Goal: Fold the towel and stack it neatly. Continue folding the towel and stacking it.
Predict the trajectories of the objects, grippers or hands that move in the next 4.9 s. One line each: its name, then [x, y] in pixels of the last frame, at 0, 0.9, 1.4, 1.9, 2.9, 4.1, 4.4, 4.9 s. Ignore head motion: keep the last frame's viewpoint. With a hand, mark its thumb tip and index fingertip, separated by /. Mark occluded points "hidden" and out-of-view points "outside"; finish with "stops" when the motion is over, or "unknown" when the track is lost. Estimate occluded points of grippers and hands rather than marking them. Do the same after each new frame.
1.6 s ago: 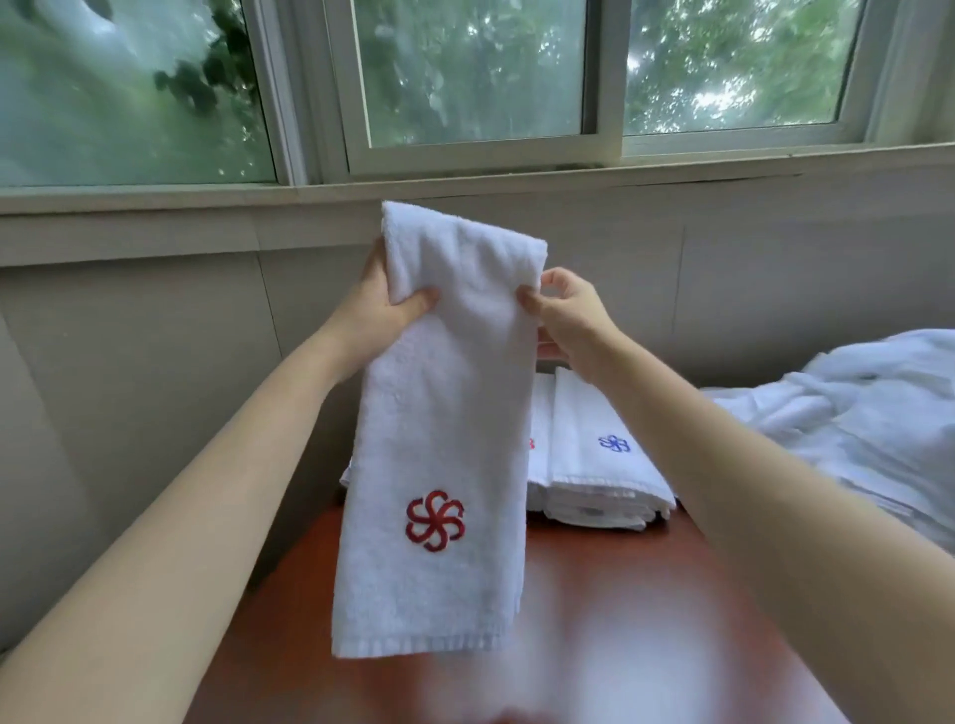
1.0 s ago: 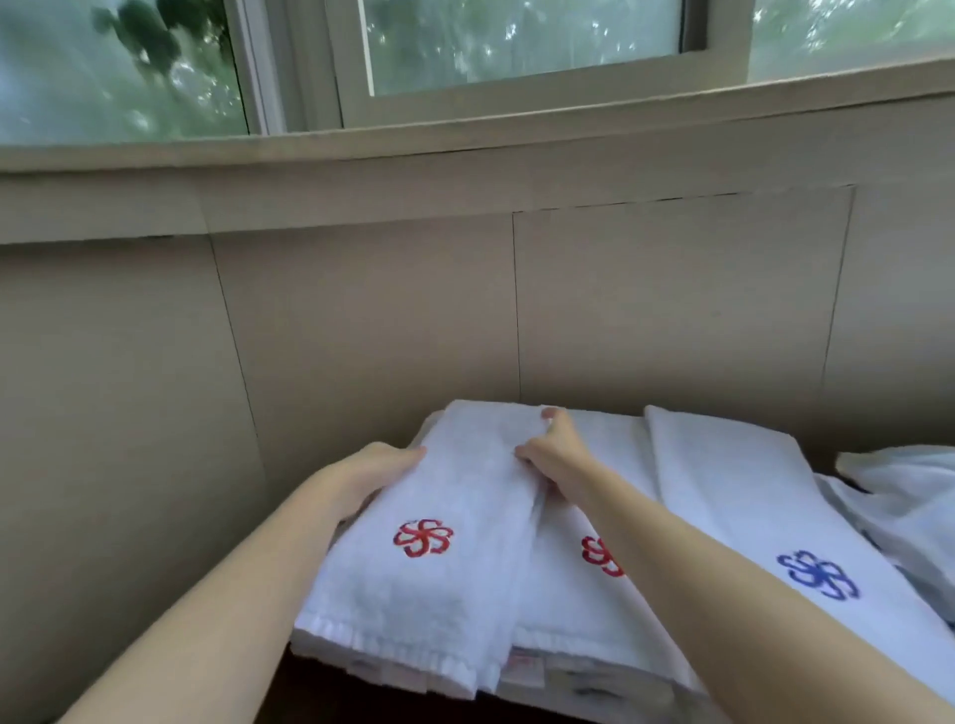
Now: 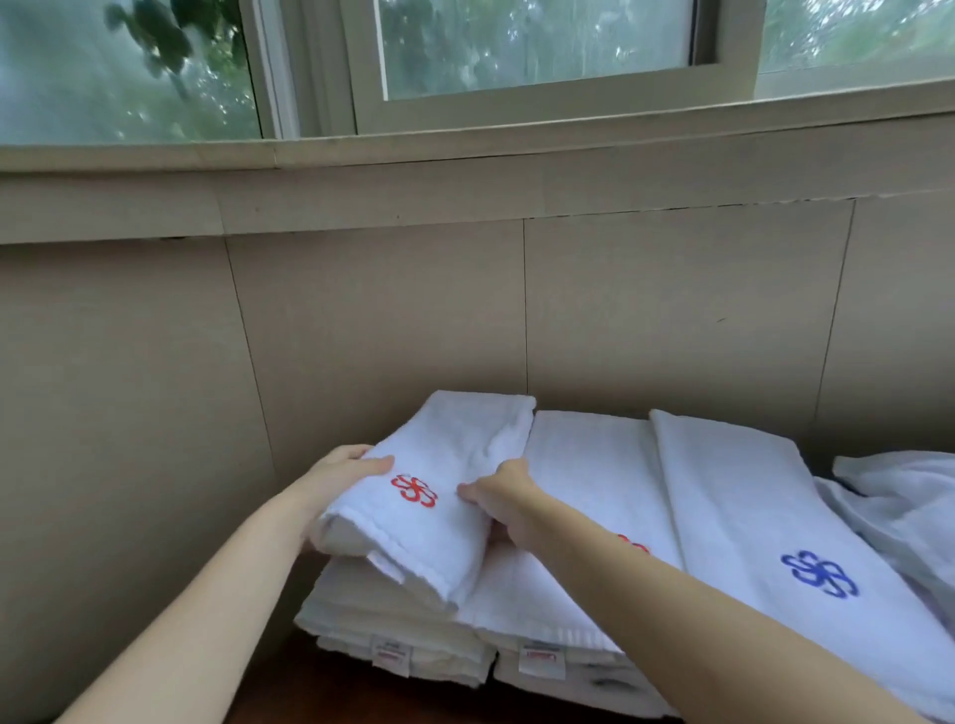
left hand: [398, 465]/[390, 462] [511, 541]/[455, 477] [525, 654]/[529, 571] outside outside outside outside outside
right hand: [463, 485]/[502, 471] [484, 462]/[514, 441] [693, 558]/[693, 512] outside unknown

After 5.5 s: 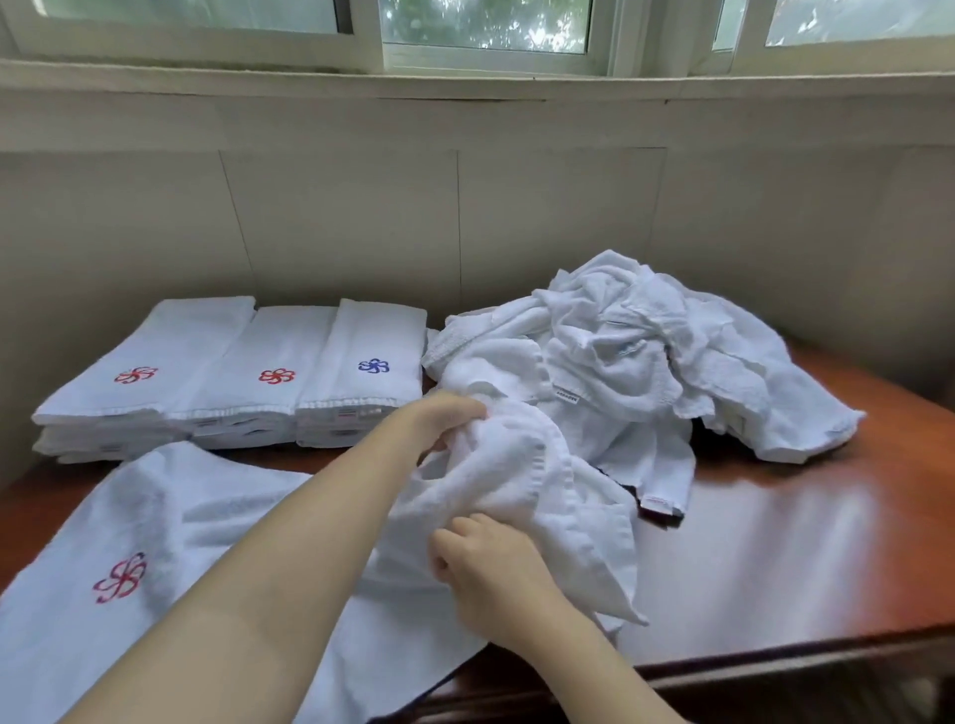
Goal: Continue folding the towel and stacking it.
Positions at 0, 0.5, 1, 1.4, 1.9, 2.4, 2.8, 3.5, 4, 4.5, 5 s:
white towel with red flower logo: [298, 597] [298, 597] [298, 597] [298, 597] [298, 597] [330, 595] [338, 609] [322, 602] [321, 612] [283, 594] [300, 628]
crumpled white towel: [530, 485] [606, 205] [706, 152] [668, 286] [552, 293] stops
left hand: [489, 410]/[471, 420] [578, 142]/[561, 162] [659, 98]/[660, 116] [592, 307]/[592, 311] [369, 428]/[381, 428] [279, 549]/[287, 515] [331, 575]/[338, 527] [279, 518]/[308, 442] [274, 518]/[271, 511] [113, 496]/[95, 464] [34, 625]/[103, 576]
right hand: [465, 570]/[448, 561] [552, 448]/[601, 402] [710, 192]/[707, 204] [699, 333]/[691, 336] [489, 434]/[493, 436] [512, 457]/[512, 436] [476, 479]/[475, 453] [484, 517]/[474, 510] [488, 475]/[482, 466] [471, 434]/[478, 437] [460, 522]/[457, 522]

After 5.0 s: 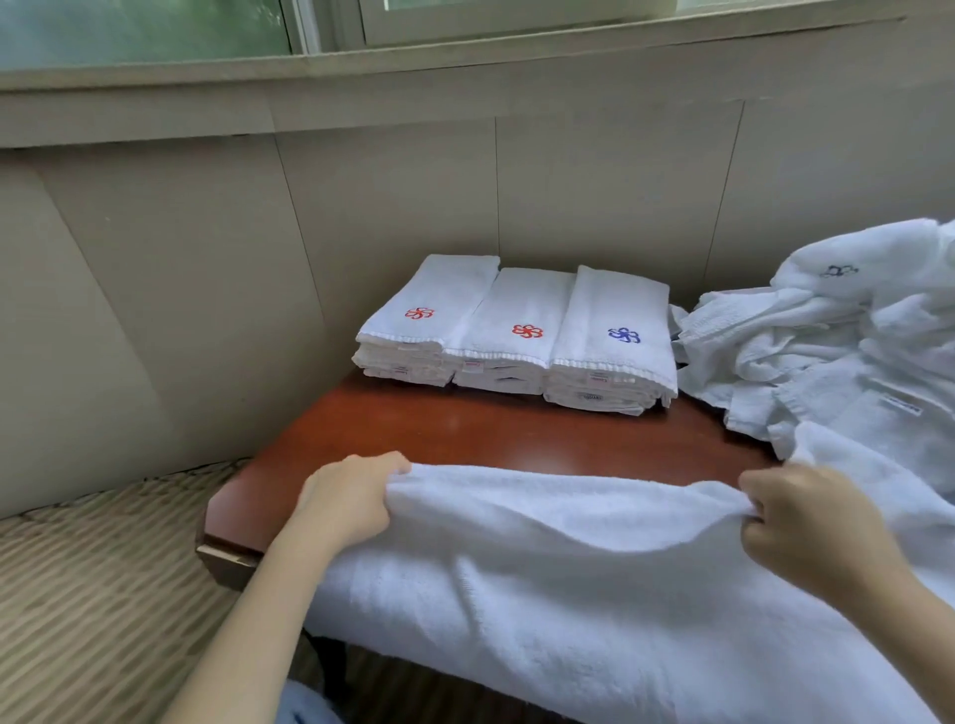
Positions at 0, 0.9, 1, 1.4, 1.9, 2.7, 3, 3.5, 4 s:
white towel with red flower logo: [627, 575] [635, 535] [638, 549] [612, 581] [606, 584] [619, 542] [625, 554] [609, 567] [604, 577]
left hand: [372, 492]/[411, 469] [372, 431]/[399, 404] [398, 457]/[427, 427] [392, 520]/[436, 484] [402, 530]/[444, 518] [436, 411]/[429, 406] [418, 444]/[427, 424] [336, 484]/[335, 465] [528, 461]/[544, 426]
right hand: [768, 523]/[779, 521] [792, 463]/[768, 466] [749, 502]/[732, 509] [681, 560]/[693, 575] [696, 552]/[695, 569] [733, 437]/[740, 434] [720, 465]/[715, 428] [778, 514]/[746, 452] [842, 542]/[846, 504]

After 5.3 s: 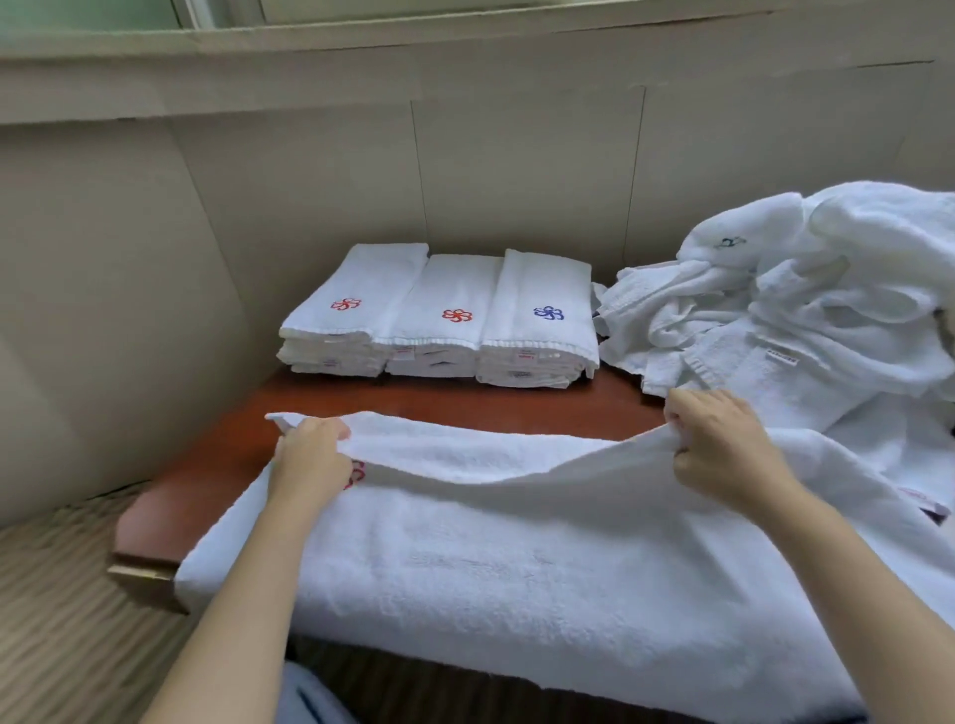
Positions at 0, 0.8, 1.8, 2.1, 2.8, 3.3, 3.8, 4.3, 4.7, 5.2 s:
white towel with red flower logo: [567, 545] [535, 556] [545, 558] [541, 557] [502, 555] [488, 554] [502, 556] [563, 565] [603, 561] [605, 566]
left hand: [321, 457]/[339, 434] [228, 465]/[209, 440] [273, 451]/[252, 465] [265, 443]/[254, 461] [212, 443]/[197, 434] [500, 445]/[502, 439] [660, 469]/[662, 471] [806, 507]/[722, 518] [781, 400]/[781, 426] [817, 486]/[836, 498]
right hand: [696, 452]/[676, 440] [672, 522]/[664, 536] [555, 542]/[566, 548] [548, 559]/[564, 560] [532, 533]/[519, 504] [573, 530]/[582, 509] [803, 479]/[813, 482] [845, 537]/[837, 529] [863, 497]/[847, 449] outside/[940, 526]

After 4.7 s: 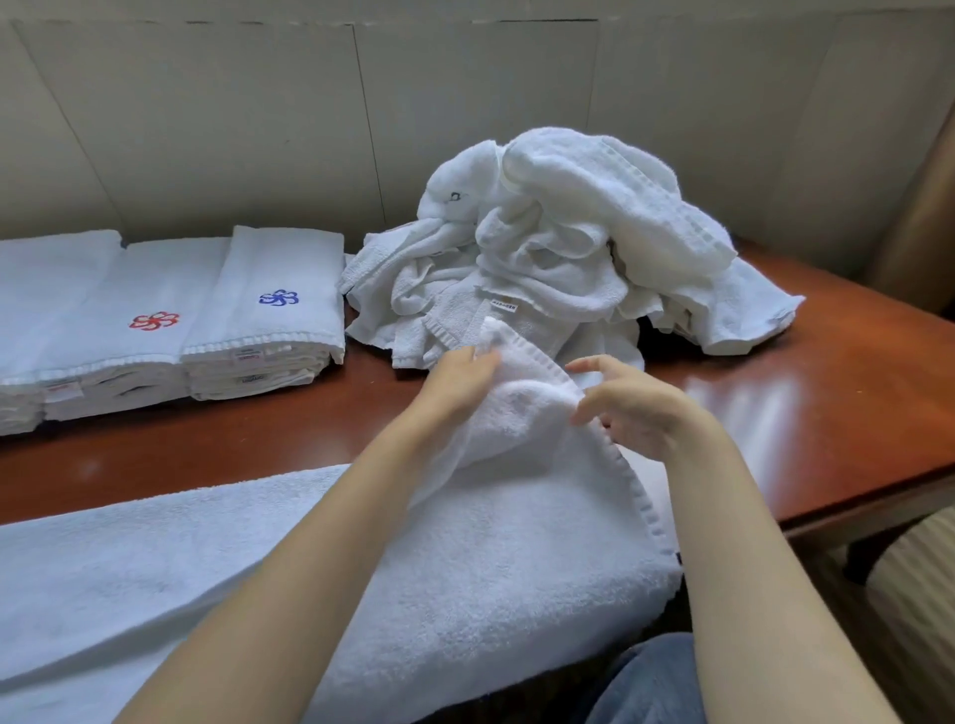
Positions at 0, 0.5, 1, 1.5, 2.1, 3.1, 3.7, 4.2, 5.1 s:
white towel with red flower logo: [336, 582] [320, 596] [265, 602] [216, 583] [207, 588] [218, 589] [185, 598] [180, 554] [136, 554]
left hand: [499, 350]/[506, 375] [520, 432]/[540, 437] [258, 461]/[241, 467] [266, 481]/[254, 439] [263, 495]/[251, 448] outside outside outside outside
right hand: [572, 425]/[561, 381] [638, 417]/[628, 431] [560, 396]/[540, 392] [530, 417]/[543, 400] [552, 418]/[541, 382] [387, 417]/[414, 391] [250, 495]/[255, 452] [257, 462]/[271, 426] [60, 634]/[72, 633]

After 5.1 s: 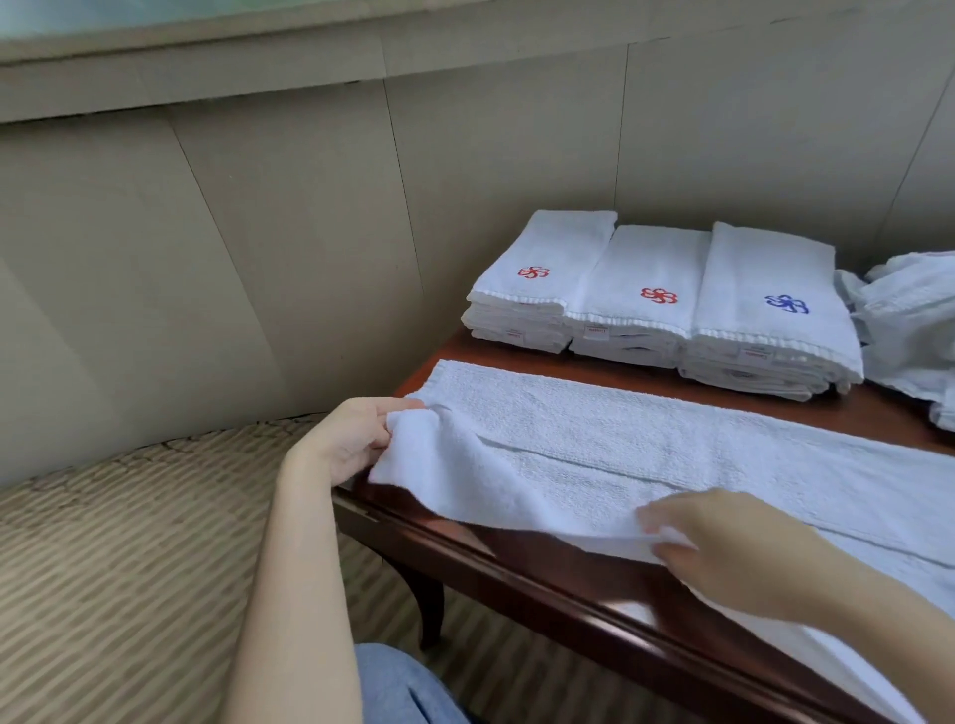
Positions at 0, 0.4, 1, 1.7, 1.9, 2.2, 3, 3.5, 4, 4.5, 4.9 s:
white towel with red flower logo: [701, 500] [699, 460] [672, 444] [705, 461] [711, 466] [718, 468] [740, 469] [737, 467] [716, 466] [727, 466] [727, 467]
left hand: [387, 446]/[426, 414] [420, 383]/[394, 413] [418, 386]/[410, 396] [529, 392]/[500, 380] [623, 407]/[609, 392] [729, 441]/[725, 421] [721, 413]/[691, 405] [703, 398]/[692, 410] [754, 445]/[704, 415] [731, 441]/[704, 407] [672, 400]/[677, 405]
right hand: [645, 531]/[639, 533] [689, 418]/[712, 434] [679, 396]/[696, 423] [815, 468]/[801, 437] [941, 512]/[936, 496] outside outside outside outside outside outside

